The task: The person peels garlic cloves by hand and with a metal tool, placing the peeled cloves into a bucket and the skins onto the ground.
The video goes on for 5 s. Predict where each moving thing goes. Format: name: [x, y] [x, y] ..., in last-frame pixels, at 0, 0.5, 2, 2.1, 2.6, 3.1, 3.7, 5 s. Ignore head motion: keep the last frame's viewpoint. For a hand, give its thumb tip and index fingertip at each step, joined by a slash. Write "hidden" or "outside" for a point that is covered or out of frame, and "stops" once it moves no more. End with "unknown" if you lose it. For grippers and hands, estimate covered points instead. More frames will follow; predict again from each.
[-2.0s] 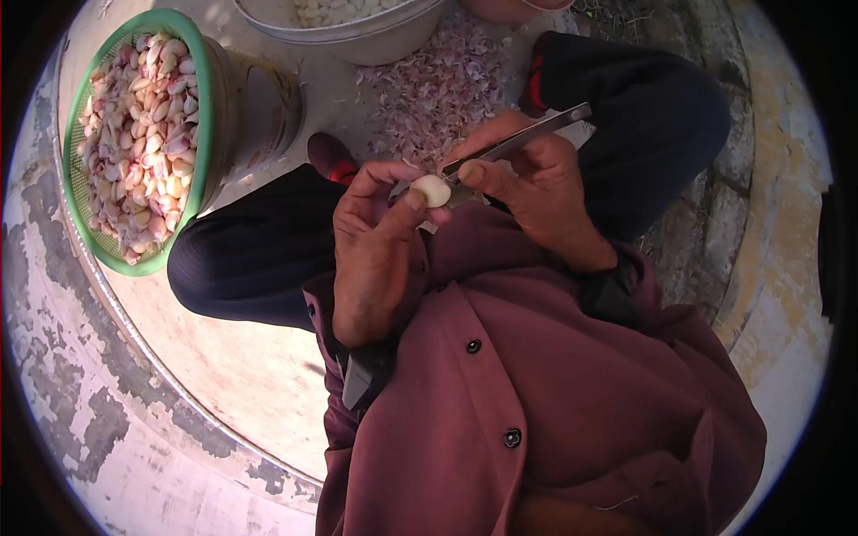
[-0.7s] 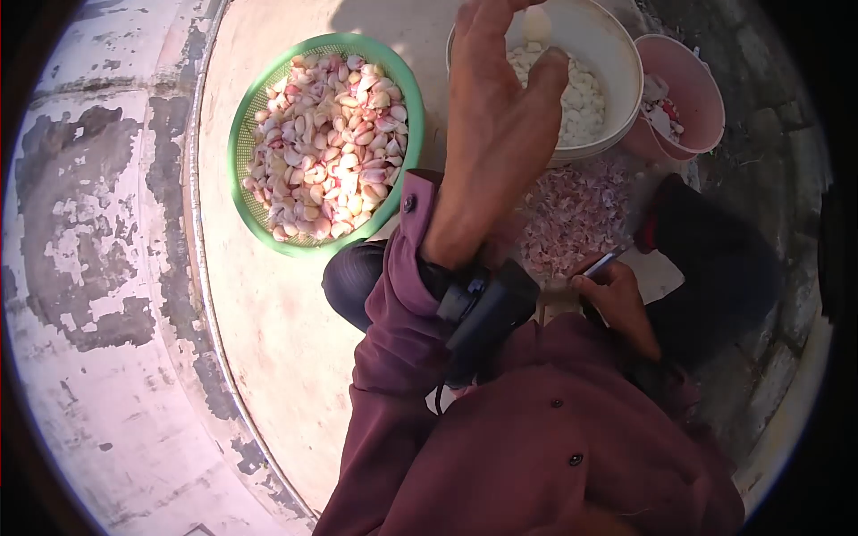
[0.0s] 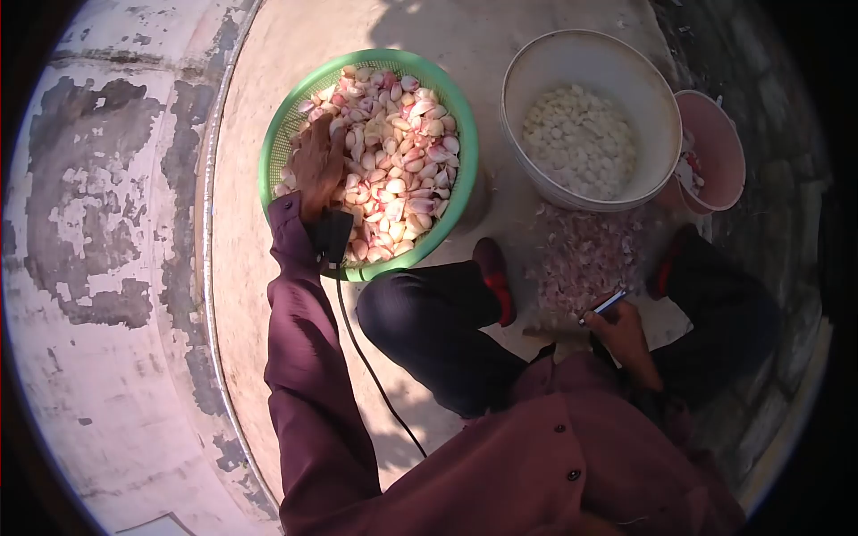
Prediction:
metal tweezers: [605, 306] [606, 307] [666, 336] [667, 342] [672, 343] [654, 332] [651, 341] [666, 307]
garlic clove: hidden hidden [593, 329] [602, 335] [608, 353] [581, 328] stops
garlic clove: hidden hidden [560, 323] [570, 330] [580, 341] [555, 350] [565, 352] [549, 335]
left hand: [309, 201]/[298, 193] [264, 128]/[272, 133] [582, 299]/[584, 323] [593, 308]/[592, 329] [607, 325]/[602, 350] [591, 346]/[583, 313] [589, 339]/[592, 316] [577, 330]/[579, 321]
right hand: [588, 318]/[590, 314] [591, 319]/[591, 317] [619, 347]/[628, 324] [619, 352]/[630, 329] [631, 352]/[633, 337] [620, 339]/[620, 327] [612, 353]/[617, 335] [638, 308]/[637, 300]

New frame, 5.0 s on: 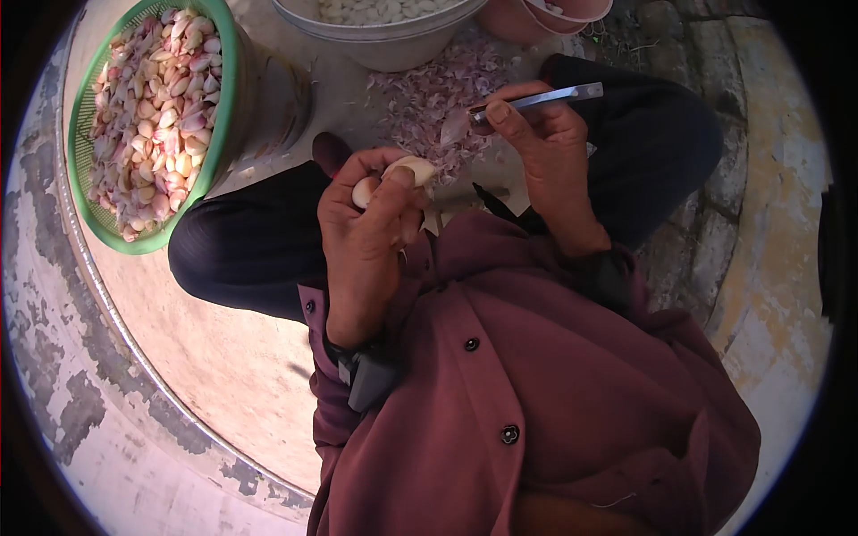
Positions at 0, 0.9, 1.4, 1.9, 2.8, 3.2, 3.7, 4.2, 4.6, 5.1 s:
metal tweezers: [536, 100] [531, 139] [529, 127] [527, 123] [540, 179] [534, 133] [571, 100] [522, 135] [512, 116] [511, 121]
garlic clove: [413, 170] [446, 184] [425, 173] [411, 177] [431, 202] [439, 196] [406, 176] [422, 162] [424, 180] [363, 75]
garlic clove: [365, 192] [388, 202] [393, 192] [396, 200] [403, 215] [410, 216] [405, 235] [415, 220] [415, 228] [415, 229]
small garlic clove: hidden hidden hidden hidden hidden hidden [414, 212] [419, 194] hidden hidden
left hand: [402, 169]/[406, 158] [428, 181]/[438, 169] [444, 189]/[427, 150] [381, 161]/[435, 173] [475, 211]/[436, 209] [471, 204]/[451, 190] [368, 162]/[421, 155] [381, 155]/[420, 139] [377, 164]/[424, 154] [306, 72]/[369, 71]
right hand: [490, 112]/[487, 106] [473, 164]/[472, 149] [481, 147]/[476, 137] [479, 142]/[481, 127] [471, 214]/[472, 179] [483, 151]/[480, 141] [529, 102]/[522, 91] [467, 166]/[464, 137] [475, 135]/[463, 125] [479, 139]/[480, 132]

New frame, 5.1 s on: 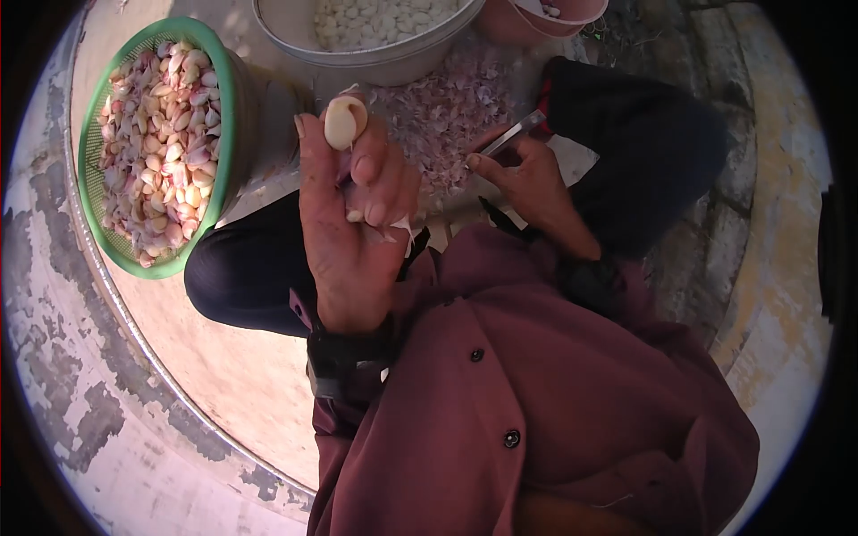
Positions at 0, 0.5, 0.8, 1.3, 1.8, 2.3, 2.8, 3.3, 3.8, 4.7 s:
metal tweezers: [507, 138] [575, 107] [518, 170] [464, 322] [518, 247] [497, 210] [522, 238] [532, 268] [550, 223] [532, 227]
garlic clove: [343, 122] [420, 121] [406, 195] [364, 249] outside hidden hidden hidden hidden hidden
garlic clove: [405, 264] [403, 266] [402, 268] [374, 307] [394, 283] [411, 263] [428, 274] [455, 285] [464, 267] [444, 260]
small garlic clove: hidden hidden hidden hidden hidden [417, 246] [413, 256] [409, 267] [406, 277] [425, 276]
left hand: [291, 123]/[347, 119] [363, 105]/[441, 112] [370, 184]/[417, 187] [326, 235]/[356, 237] [145, 12]/outside [394, 213]/[428, 215] [456, 274]/[456, 262] [454, 291]/[457, 268] [444, 261]/[441, 231] [406, 250]/[437, 238]
right hand: [475, 159]/[477, 151] [501, 131]/[505, 88] [446, 214]/[445, 161] [405, 315]/[400, 306] [477, 293]/[474, 276] [479, 222]/[474, 209] [473, 273]/[464, 247] [485, 298]/[477, 278] [512, 241]/[499, 228] [482, 254]/[478, 235]

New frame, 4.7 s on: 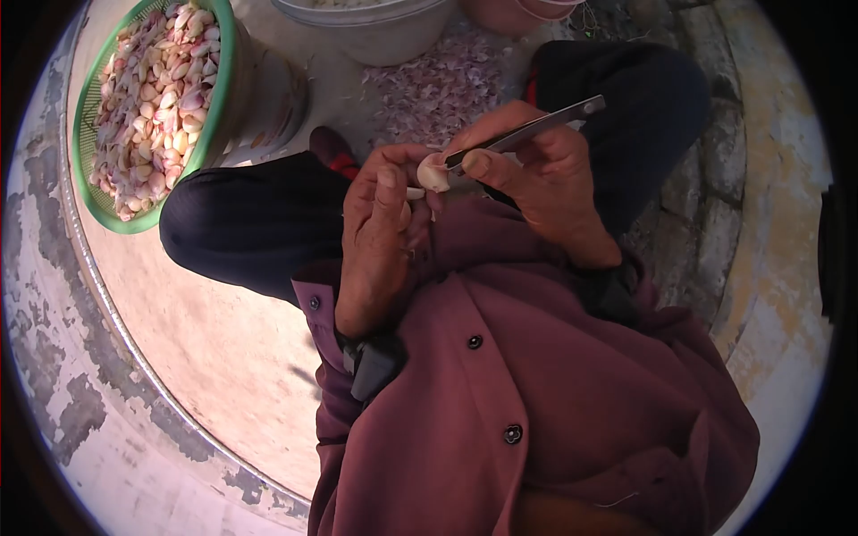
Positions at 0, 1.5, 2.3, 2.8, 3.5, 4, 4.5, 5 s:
metal tweezers: [526, 133] [515, 125] [516, 133] [506, 150] [534, 108] [518, 124] [512, 140] [503, 138]
garlic clove: [433, 172] [423, 177] [435, 168] [347, 55] hidden hidden hidden hidden
small garlic clove: [413, 193] hidden [404, 198] [395, 170] [383, 127] [403, 179] [411, 178] [433, 183]
garlic clove: hidden hidden hidden hidden hidden [402, 243] [402, 223] [422, 230]
left hand: [393, 157]/[426, 156] [405, 164]/[419, 157] [427, 163]/[440, 158] [302, 51]/[352, 45] [392, 124]/[385, 106] [405, 180]/[414, 154] [397, 176]/[395, 140] [415, 179]/[412, 123]
right hand: [474, 161]/[470, 145] [475, 149]/[468, 133] [474, 156]/[469, 142] [492, 203]/[476, 196] [503, 126]/[490, 124] [482, 146]/[472, 130] [471, 174]/[461, 149] [472, 158]/[460, 151]

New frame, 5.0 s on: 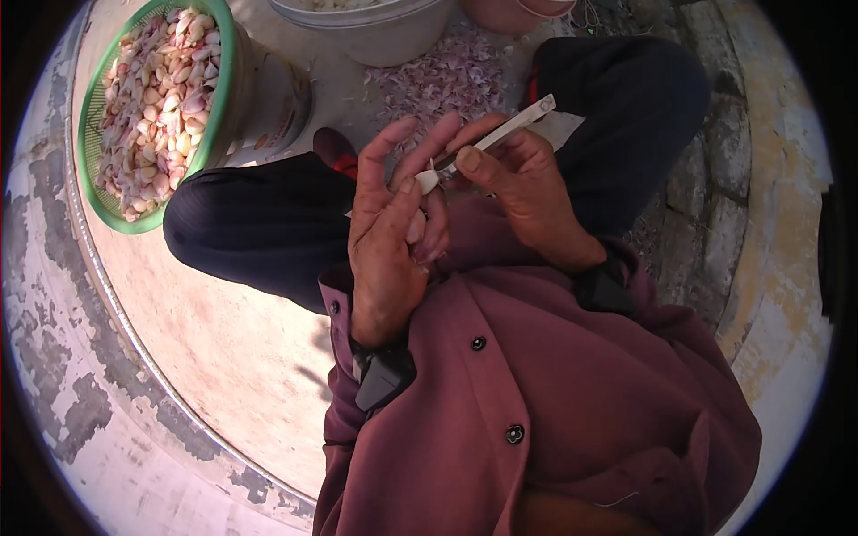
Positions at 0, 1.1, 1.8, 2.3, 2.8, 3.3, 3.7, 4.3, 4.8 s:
metal tweezers: [496, 134] [502, 128] [498, 155] [509, 128] [513, 129] [497, 171] [483, 131] [499, 107] [486, 123]
small garlic clove: [426, 180] [435, 169] [404, 154] [437, 165] [439, 163] [420, 148] hidden hidden hidden
garlic clove: [416, 226] [408, 216] [366, 192] [389, 193] [393, 192] [394, 180] [396, 170] [397, 155] [410, 169]
left hand: [408, 176]/[406, 121] [393, 164]/[407, 131] [391, 154]/[398, 148] [420, 159]/[428, 158] [421, 157]/[432, 160] [401, 143]/[413, 148] outside [374, 116]/[390, 99] [372, 127]/[395, 108]
right hand: [464, 155]/[454, 148] [482, 139]/[466, 143] [492, 201]/[468, 205] [464, 163]/[459, 141] [467, 166]/[462, 141] [456, 218]/[451, 196] [458, 152]/[450, 152] [452, 134]/[446, 119] [438, 157]/[429, 146]

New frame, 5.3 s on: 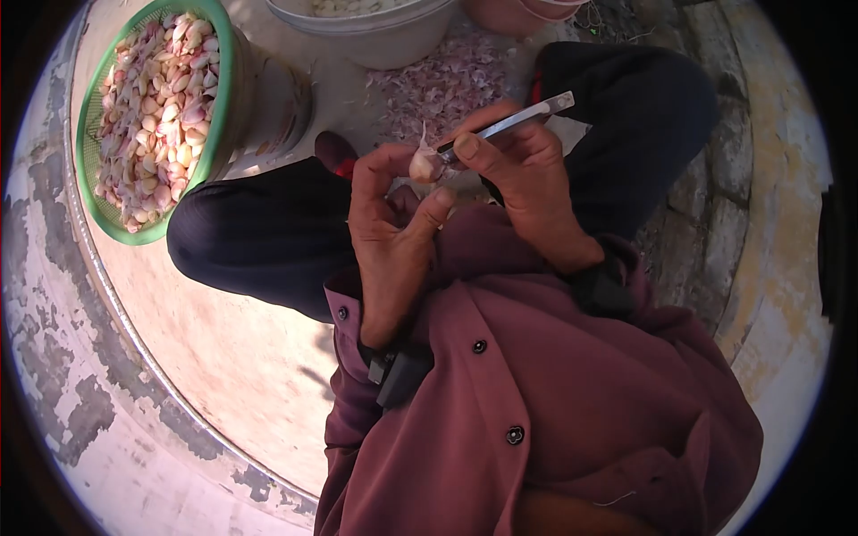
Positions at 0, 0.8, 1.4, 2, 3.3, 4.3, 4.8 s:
metal tweezers: [507, 125] [500, 148] [508, 127] [516, 122] [522, 139] [533, 103] [526, 107]
garlic clove: [425, 165] [425, 166] [433, 175] [417, 171] [451, 179] outside hidden
left hand: [432, 176]/[403, 146] [429, 181]/[428, 145] [440, 188]/[439, 154] [404, 161]/[415, 152] [450, 188]/[443, 165] outside [305, 10]/outside
right hand: [466, 144]/[459, 132] [447, 187]/[442, 154] [458, 162]/[456, 150] [475, 138]/[474, 124] [470, 159]/[466, 148] [493, 118]/[494, 112] [481, 129]/[482, 119]

